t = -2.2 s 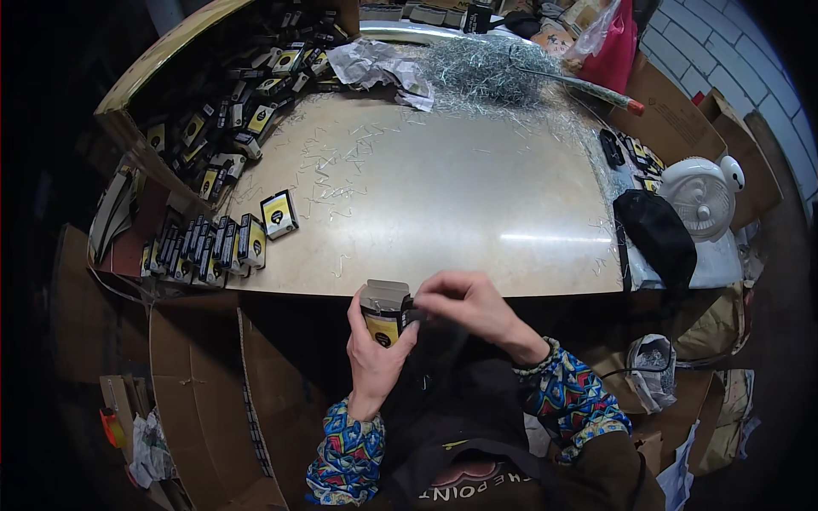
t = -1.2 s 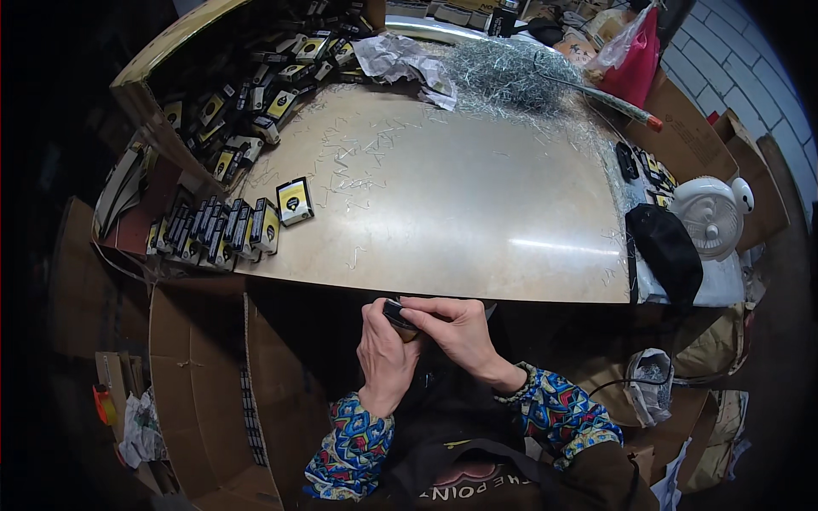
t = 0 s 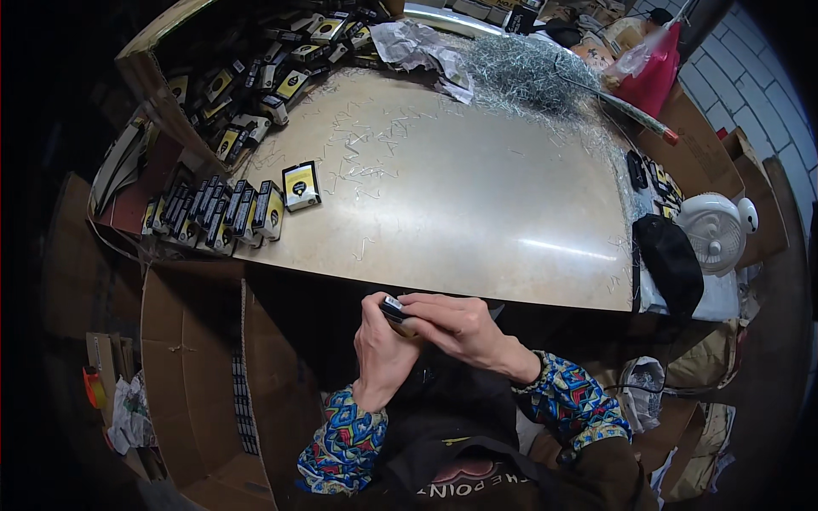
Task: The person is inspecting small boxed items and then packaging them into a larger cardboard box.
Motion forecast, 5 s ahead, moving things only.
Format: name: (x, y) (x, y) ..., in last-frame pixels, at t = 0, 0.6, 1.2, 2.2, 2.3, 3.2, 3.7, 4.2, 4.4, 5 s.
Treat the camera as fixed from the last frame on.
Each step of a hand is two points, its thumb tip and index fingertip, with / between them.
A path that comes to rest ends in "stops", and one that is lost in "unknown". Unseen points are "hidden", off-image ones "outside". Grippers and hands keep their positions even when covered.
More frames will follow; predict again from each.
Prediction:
small black and yellow box: (397, 316) (468, 231) (363, 239) hidden hidden hidden hidden hidden hidden hidden
small black and yellow box: (252, 129) (252, 129) (252, 129) (252, 129) (252, 129) (248, 140) (306, 325) (377, 350) (380, 369) (426, 388)
bunch of loose metal clips: (363, 151) (363, 151) (363, 151) (379, 151) (401, 142) (352, 172) (463, 232) (457, 228) (468, 224) hidden
left hand: (421, 319)/(388, 298) (433, 301)/(391, 253) (358, 263)/(340, 241) (250, 165)/(247, 146) (237, 154)/(232, 141) (272, 154)/(237, 128) (284, 292)/(301, 302) (359, 333)/(366, 322) (373, 353)/(374, 343) (426, 376)/(421, 362)
right hand: (412, 324)/(407, 310) (485, 250)/(473, 229) (394, 206)/(384, 182) (380, 163)/(379, 139) (397, 151)/(398, 129) (343, 183)/(329, 162) (549, 209)/(552, 188) (482, 199)/(489, 183) (488, 192)/(490, 171) (436, 331)/(433, 300)

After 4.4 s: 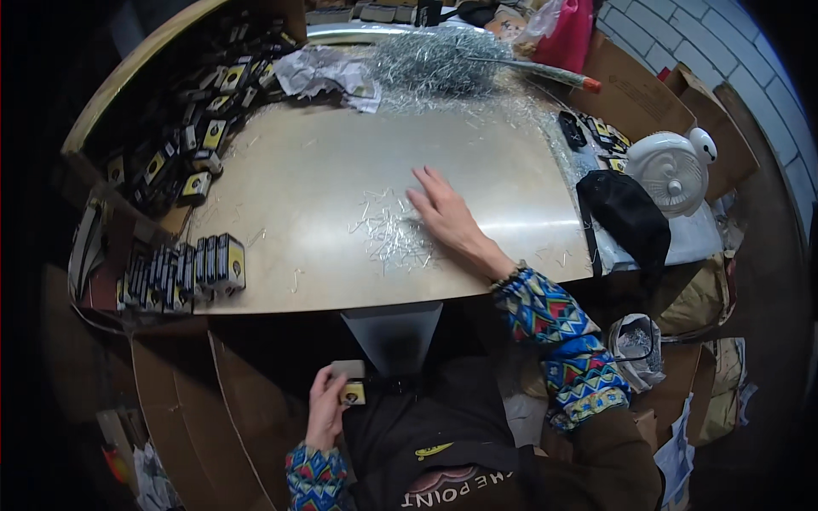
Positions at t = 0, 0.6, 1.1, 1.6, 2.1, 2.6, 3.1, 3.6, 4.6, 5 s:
small black and yellow box: (354, 390) (400, 399) (397, 396) (378, 379) (362, 356) (356, 352) (361, 352) stops
left hand: (343, 376)/(342, 366) (398, 387)/(391, 375) (411, 403)/(380, 374) (397, 386)/(354, 351) (387, 360)/(342, 333) (385, 356)/(331, 326) (384, 351)/(345, 328) stops
right hand: (402, 197)/(403, 174) (379, 345)/(367, 317) (408, 401)/(386, 384) (396, 362)/(388, 350) (391, 344)/(392, 338) (385, 348)/(377, 332) (371, 349)/(364, 334) (379, 325)/(374, 316) (372, 349)/(367, 331) (372, 347)/(364, 336)

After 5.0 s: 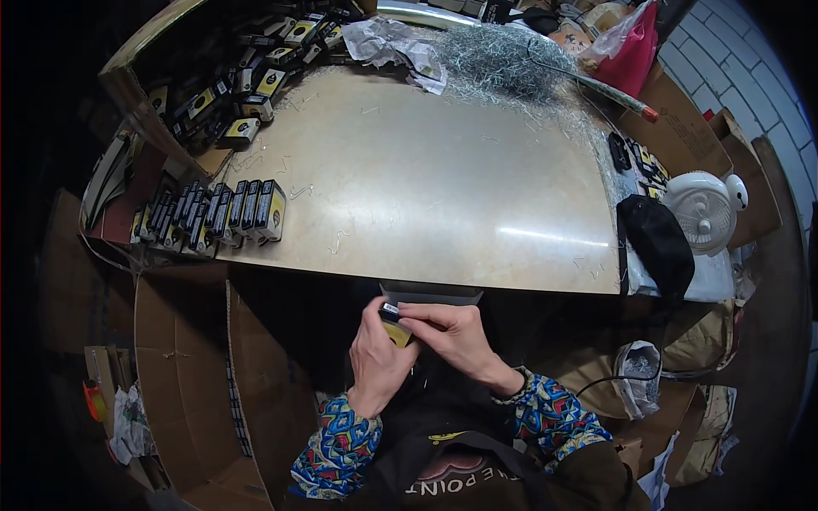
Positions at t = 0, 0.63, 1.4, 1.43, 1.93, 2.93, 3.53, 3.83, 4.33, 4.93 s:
small black and yellow box: (395, 323) (422, 267) (297, 202) (296, 202) (286, 207) stops
left hand: (416, 331)/(377, 297) (416, 317)/(374, 267) (320, 230)/(298, 207) (306, 232)/(285, 210) (426, 385)/(416, 369) (303, 353)/(302, 348) (210, 257)/(196, 260) (203, 208)/(187, 231) (156, 230)/(153, 248) (176, 209)/(144, 215)
right hand: (407, 324)/(400, 311) (455, 275)/(449, 256) (443, 286)/(443, 258) (449, 302)/(445, 279) (473, 328)/(474, 311) (390, 338)/(388, 341) (453, 253)/(456, 229) (316, 220)/(314, 216) (163, 183)/(169, 177) (186, 162)/(203, 166)

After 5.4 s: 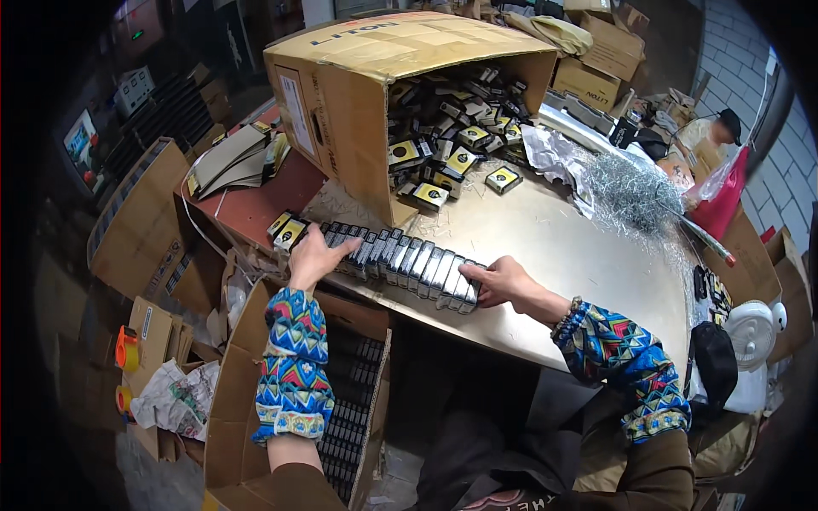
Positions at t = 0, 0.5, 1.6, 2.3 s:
small black and yellow box: (470, 287) (506, 252) hidden hidden
row of small black boxes: (396, 258) (420, 245) (345, 402) (348, 392)
left hand: (358, 244)/(313, 228) (352, 227)/(331, 232) (300, 393)/(289, 404) (346, 387)/(324, 372)
right hand: (462, 266)/(477, 291) (478, 268)/(501, 242) (384, 389)/(395, 395) (335, 360)/(336, 360)

